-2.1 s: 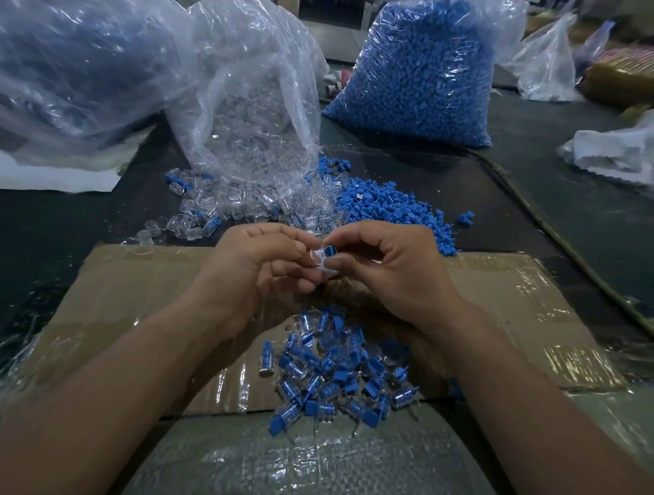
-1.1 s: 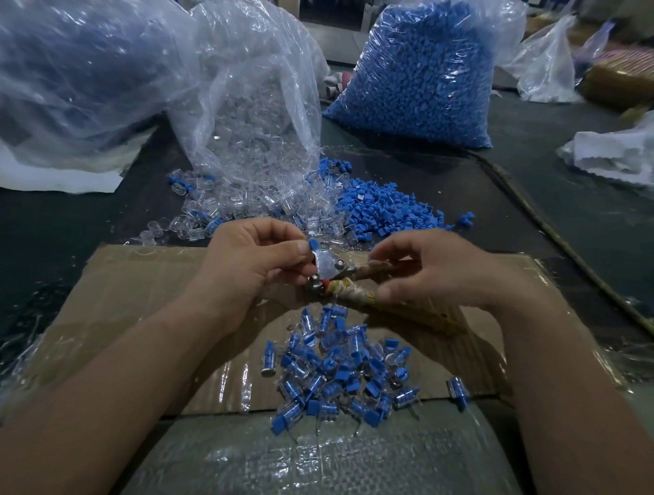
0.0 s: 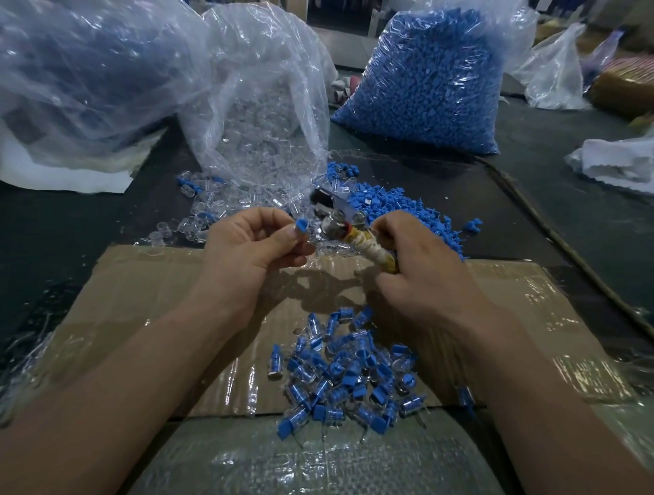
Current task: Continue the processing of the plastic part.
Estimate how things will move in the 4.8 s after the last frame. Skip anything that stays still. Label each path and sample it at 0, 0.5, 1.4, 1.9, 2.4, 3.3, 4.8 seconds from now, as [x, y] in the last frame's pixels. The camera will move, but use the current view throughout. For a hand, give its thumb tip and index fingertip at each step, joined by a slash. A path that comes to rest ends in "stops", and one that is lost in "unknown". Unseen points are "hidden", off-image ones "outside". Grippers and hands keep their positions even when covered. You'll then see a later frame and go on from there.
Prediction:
metal pliers with taped handles: [362, 239] [353, 247] [351, 251] [359, 253] [364, 268] [366, 280] [353, 284]
blue and clear plastic part: [301, 226] [301, 223] [296, 230] [290, 216] [350, 294] hidden hidden
left hand: [299, 235]/[298, 228] [304, 234]/[300, 227] [297, 235]/[299, 232] [287, 223]/[289, 220] [346, 289]/[353, 282] [267, 233]/[273, 226] [313, 247]/[320, 234]
right hand: [370, 269]/[369, 240] [356, 277]/[357, 247] [346, 275]/[351, 257] [357, 265]/[354, 243] [350, 296]/[355, 243] [354, 278]/[354, 258] [364, 230]/[360, 217]

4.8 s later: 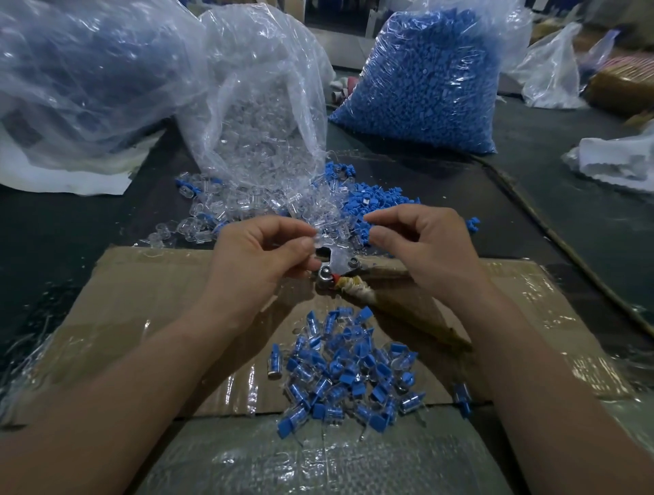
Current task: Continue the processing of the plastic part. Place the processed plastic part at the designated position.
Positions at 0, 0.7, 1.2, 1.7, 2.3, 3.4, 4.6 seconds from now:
metal pliers with taped handles: [366, 284] [366, 284] [366, 284] [366, 284] [366, 284] hidden [368, 244]
blue and clear plastic part: [315, 240] [333, 252] [332, 247] [336, 252] [338, 253] [334, 263] [306, 232]
left hand: [311, 248]/[318, 234] [328, 256]/[338, 241] [327, 254]/[335, 243] [328, 256]/[336, 248] [321, 260]/[336, 256] [331, 275]/[332, 268] [305, 244]/[302, 233]
right hand: [362, 230]/[358, 218] [322, 265]/[330, 247] [326, 255]/[324, 224] [331, 261]/[326, 231] [339, 256]/[335, 235] [329, 270]/[325, 250] [379, 262]/[383, 249]

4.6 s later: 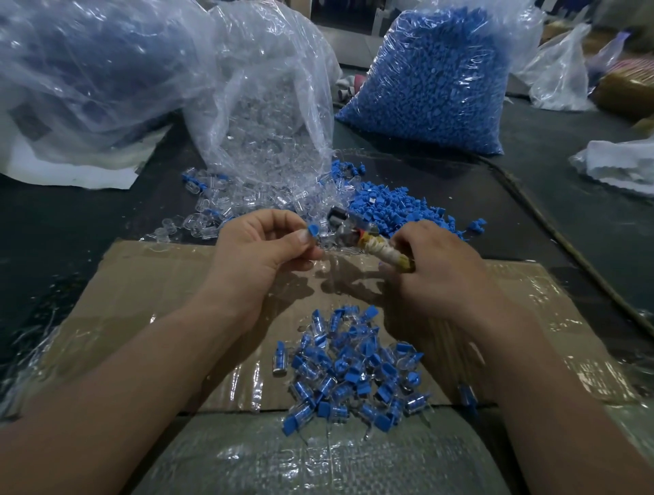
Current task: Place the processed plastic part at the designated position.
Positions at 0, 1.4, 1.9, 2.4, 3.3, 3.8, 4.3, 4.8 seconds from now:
metal pliers with taped handles: [374, 243] [353, 249] [378, 250] [376, 280] [371, 296] stops
blue and clear plastic part: [313, 230] [301, 221] [318, 226] [369, 309] hidden hidden hidden hidden
left hand: [312, 242]/[309, 230] [300, 229]/[302, 224] [306, 230]/[315, 222] [365, 316]/[368, 308] [292, 237]/[293, 197] [304, 224]/[300, 211] [309, 246]/[307, 228] [318, 249]/[313, 230]
right hand: [385, 261]/[389, 248] [351, 268]/[353, 253] [372, 269]/[379, 248] [361, 315]/[361, 250] [370, 260]/[364, 256] [368, 260]/[365, 254] [372, 261]/[367, 258] [379, 223]/[377, 217]

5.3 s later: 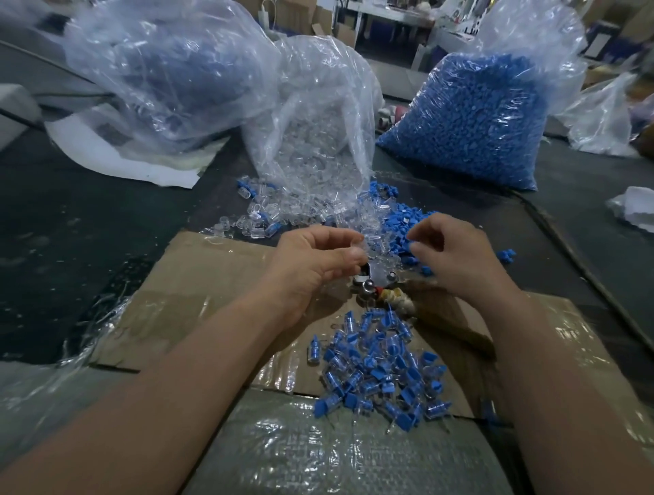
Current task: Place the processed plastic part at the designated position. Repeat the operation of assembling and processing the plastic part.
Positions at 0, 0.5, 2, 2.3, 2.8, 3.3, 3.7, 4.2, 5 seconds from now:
blue and clear plastic part: [365, 245] [379, 254] [375, 255] [374, 259] [375, 259] [373, 266] [367, 259] stops
left hand: [367, 264]/[368, 246] [376, 271]/[378, 251] [368, 269]/[374, 256] [375, 269]/[371, 257] [371, 267]/[370, 259] [372, 278]/[369, 268] [361, 265]/[362, 261] stops
right hand: [407, 242]/[406, 240] [380, 259]/[388, 253] [373, 261]/[368, 234] [369, 265]/[366, 240] [370, 265]/[367, 240] [367, 273]/[361, 254] [473, 204]/[466, 204] [435, 256]/[428, 252] [415, 249]/[402, 240]

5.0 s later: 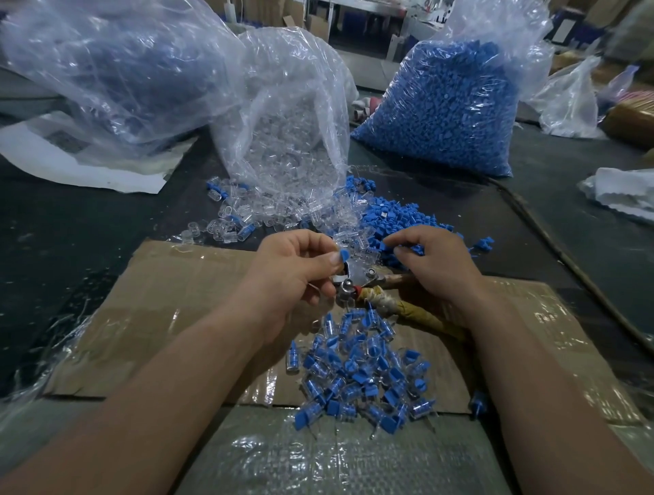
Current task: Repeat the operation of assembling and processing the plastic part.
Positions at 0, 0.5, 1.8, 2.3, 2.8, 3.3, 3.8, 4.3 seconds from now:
metal pliers with taped handles: [389, 295] [389, 295] [384, 273] [388, 246] [377, 250] [369, 252] [366, 254] [374, 253]
blue and clear plastic part: [343, 255] [344, 256] [336, 249] [324, 234] [325, 229] [318, 228] stops
left hand: [340, 263]/[340, 259] [339, 262]/[339, 258] [330, 254]/[332, 250] [319, 237]/[320, 233] [319, 233]/[320, 229] [313, 234]/[316, 229] [309, 238]/[311, 235] [307, 231]/[309, 229]
right hand: [394, 244]/[381, 235] [379, 254]/[369, 241] [399, 290]/[392, 283] [381, 263]/[393, 247] [370, 271]/[376, 252] [360, 273]/[367, 260] [360, 274]/[372, 267] [362, 270]/[363, 250]

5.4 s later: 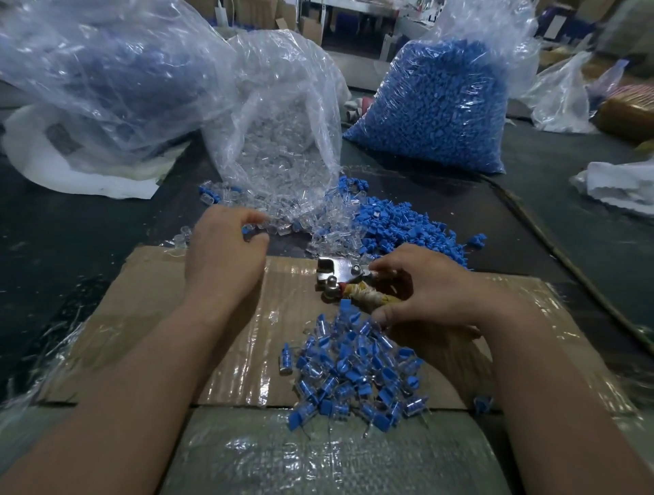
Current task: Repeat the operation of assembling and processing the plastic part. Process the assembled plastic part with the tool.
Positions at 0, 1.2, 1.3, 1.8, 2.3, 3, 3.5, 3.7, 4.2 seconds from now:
blue and clear plastic part: hidden hidden hidden [319, 246] [342, 254] [339, 250] [345, 254] stops
left hand: [262, 228]/[263, 209] [287, 233]/[289, 237] [291, 235]/[293, 240] [316, 248]/[314, 250] [338, 260]/[334, 260] [339, 259]/[338, 248] [332, 258]/[343, 251] [337, 259]/[342, 250] [343, 261]/[342, 251]
right hand: [361, 316]/[360, 260] [377, 248]/[372, 244] [376, 250]/[372, 249] [395, 221]/[396, 222] [342, 253]/[350, 252] [333, 260]/[330, 232] [340, 262]/[338, 235] [338, 262]/[337, 227] [345, 258]/[340, 234]

